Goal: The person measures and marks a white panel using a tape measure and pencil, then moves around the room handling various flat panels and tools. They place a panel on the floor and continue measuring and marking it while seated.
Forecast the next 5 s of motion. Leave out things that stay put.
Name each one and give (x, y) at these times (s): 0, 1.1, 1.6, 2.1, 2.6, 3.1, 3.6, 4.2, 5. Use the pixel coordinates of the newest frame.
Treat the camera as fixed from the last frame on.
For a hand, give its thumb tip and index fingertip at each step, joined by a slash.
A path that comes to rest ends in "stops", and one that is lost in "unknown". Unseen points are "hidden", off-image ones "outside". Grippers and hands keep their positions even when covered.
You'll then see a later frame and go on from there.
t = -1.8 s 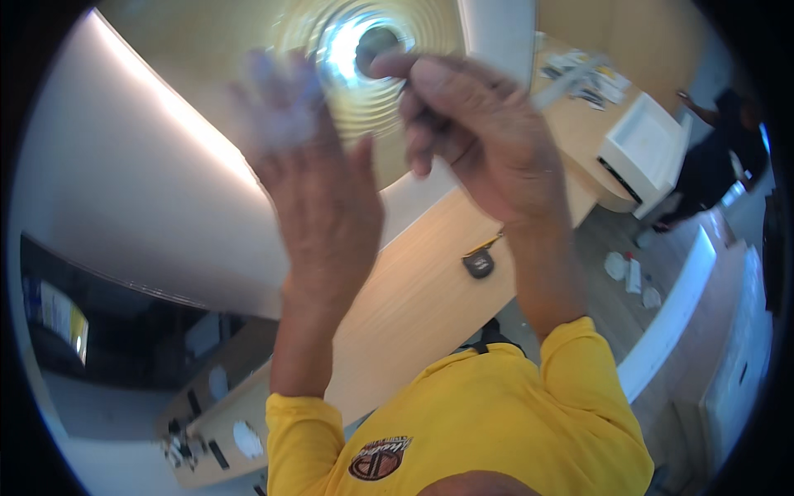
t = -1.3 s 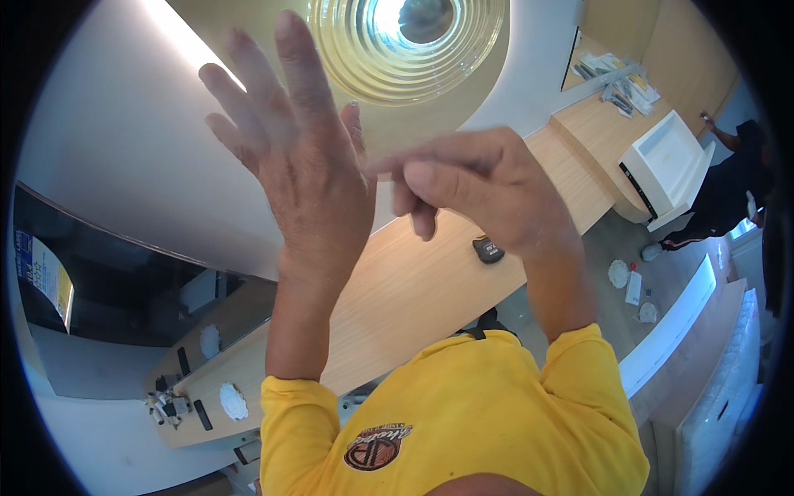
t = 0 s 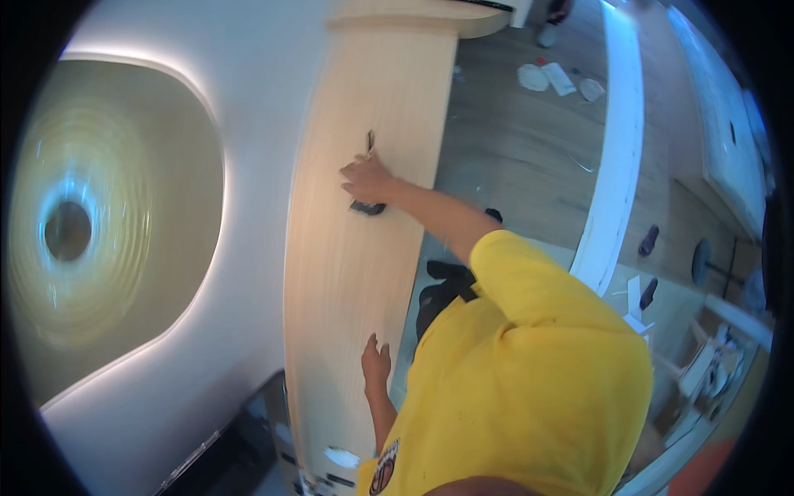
black tape measure: (367, 206) (366, 188) (518, 122) (575, 260) (554, 400) (426, 403) (360, 361) (357, 355) (364, 373)
yellow pencil: hidden (562, 303) hidden hidden hidden (409, 387) (349, 346) (340, 351) hidden
left hand: (388, 343)/(375, 332) (368, 189)/(336, 175) (502, 132)/(514, 109) (557, 261)/(577, 242) (541, 377)/(561, 389) (512, 466)/(502, 469) outside outside (582, 347)/(581, 342)
right hand: (357, 192)/(350, 177) (566, 305)/(564, 305) (479, 337)/(473, 333) (483, 354)/(478, 352) (558, 387)/(548, 383) (420, 389)/(403, 383) (354, 350)/(340, 339) (355, 341)/(339, 334) (440, 379)/(434, 377)

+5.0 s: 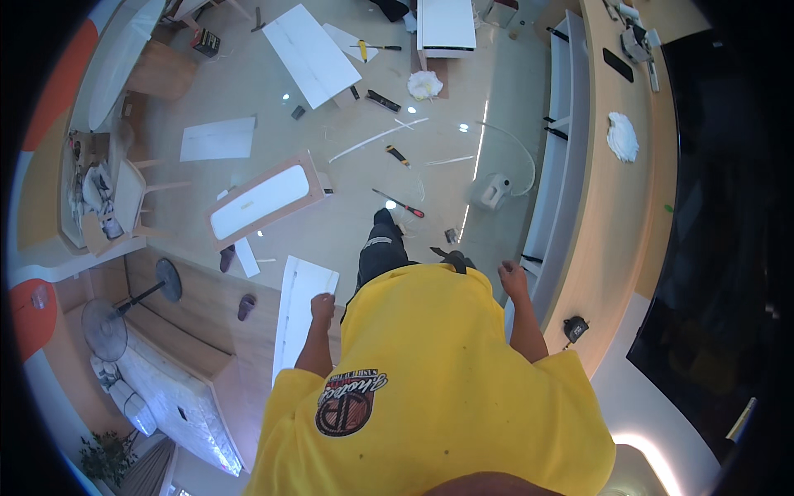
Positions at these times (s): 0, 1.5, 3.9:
right hand: (502, 267)/(506, 261) (479, 67)/(481, 73) unknown

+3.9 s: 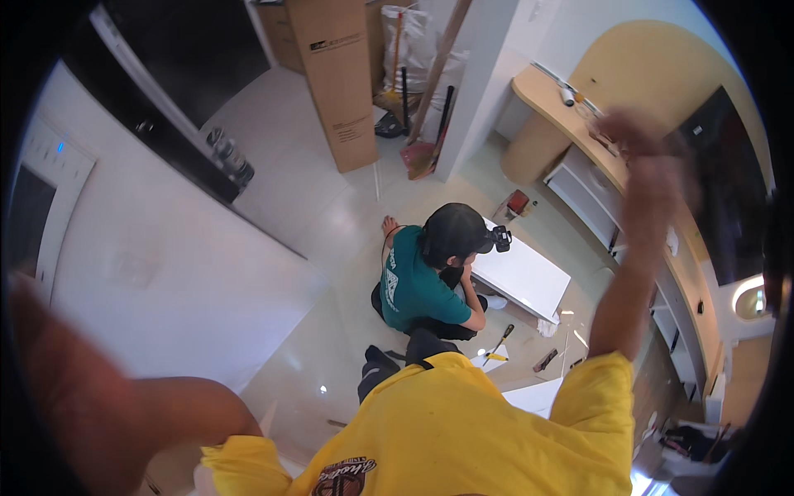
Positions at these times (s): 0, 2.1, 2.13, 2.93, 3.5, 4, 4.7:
long plywood plank: (438, 64) (438, 64) (438, 64) (438, 64) (438, 64) outside (504, 79)
right hand: (583, 181)/(570, 164) (321, 289)/(320, 300) (318, 291)/(318, 302) (379, 276)/(385, 279) (446, 43)/(472, 39) outside/(469, 2) (460, 12)/(484, 24)

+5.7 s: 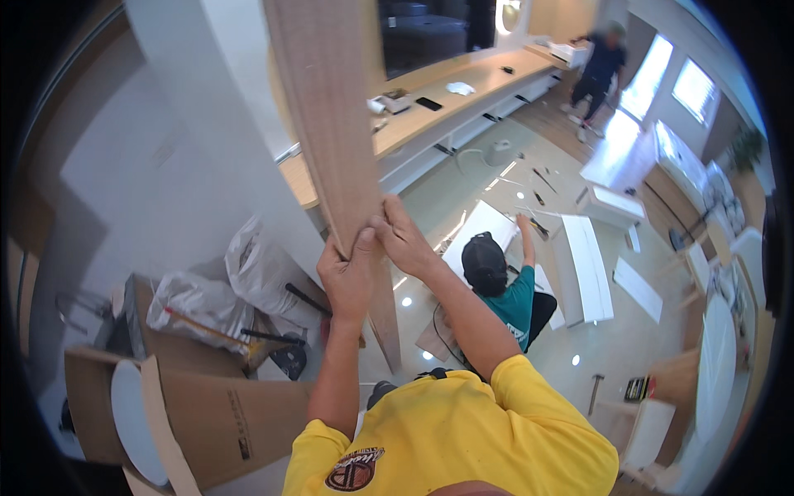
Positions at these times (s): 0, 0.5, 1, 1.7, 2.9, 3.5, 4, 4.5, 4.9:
long plywood plank: (347, 180) (296, 190) (281, 212) (271, 255) (326, 267) (362, 277) (394, 286) (418, 283) (432, 265)
left hand: (365, 231)/(360, 226) (344, 263)/(328, 243) (342, 278)/(319, 262) (258, 412)/(196, 321) (352, 284)/(336, 274) (383, 290)/(373, 281) (426, 317)/(416, 305) (461, 338)/(452, 325) (478, 346)/(471, 322)
right hand: (363, 226)/(370, 200) (324, 254)/(336, 205) (424, 166)/(376, 185) (316, 244)/(308, 257) (378, 293)/(384, 278) (429, 421)/(436, 422) (470, 395)/(479, 389) (459, 377)/(492, 345) (465, 372)/(485, 357)

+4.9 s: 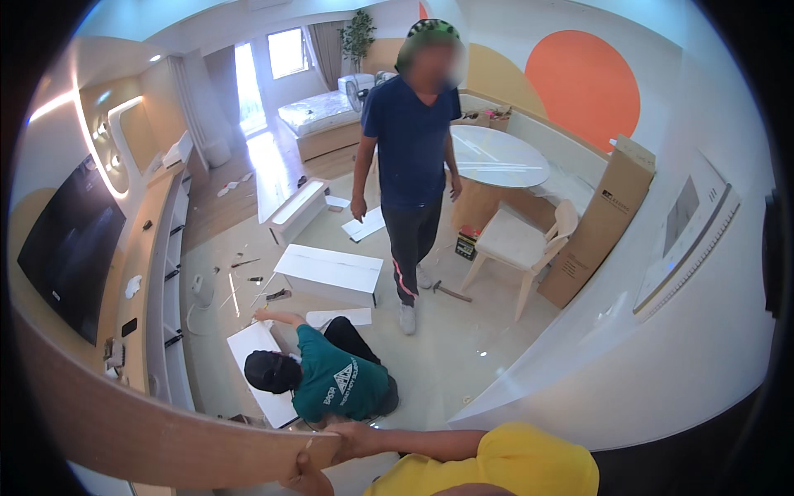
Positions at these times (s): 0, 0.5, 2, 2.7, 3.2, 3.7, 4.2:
long plywood plank: (223, 449) (239, 469) (226, 358) (158, 367) (219, 328) (298, 340) (260, 397)
left hand: (299, 450)/(285, 439) (281, 458)/(262, 452) outside outside outside (343, 486)/(342, 487) outside/(422, 495)
right hand: (334, 456)/(326, 436) (320, 441)/(318, 432) (227, 397)/(240, 386) (218, 421)/(225, 414) (247, 401)/(257, 388) (292, 357)/(297, 361) (265, 425)/(269, 424)

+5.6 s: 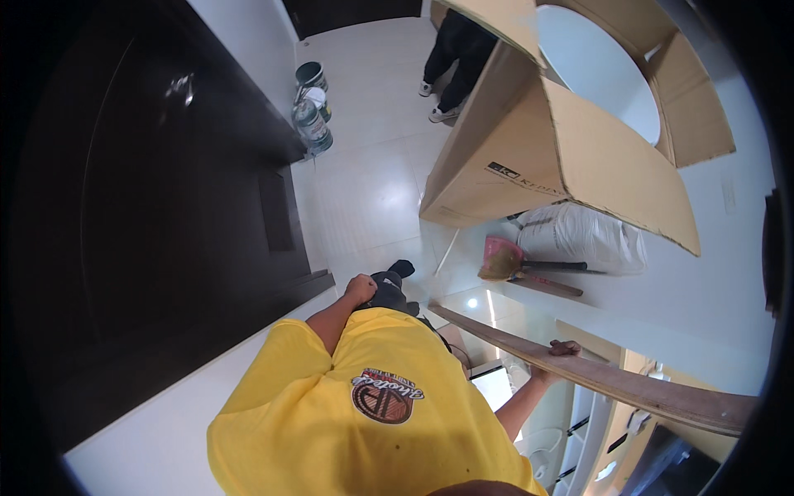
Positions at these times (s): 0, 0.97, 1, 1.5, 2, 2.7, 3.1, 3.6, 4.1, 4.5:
long plywood plank: (583, 374) (548, 433) (545, 434) (451, 482) outside outside (246, 487) outside outside outside
left hand: (376, 288)/(375, 288) (405, 298)/(398, 293) (406, 295)/(399, 291) (429, 261)/(425, 257) (472, 281)/(470, 276) (447, 358)/(449, 352) (450, 388)/(450, 381) (389, 451)/(392, 446) (382, 459)/(383, 454) (372, 484)/(372, 478)
right hand: (574, 350)/(567, 346) (547, 410)/(544, 401) (546, 415)/(542, 403) (472, 459)/(476, 445) outside/(386, 488) outside (244, 494)/(256, 492) outside outside outside

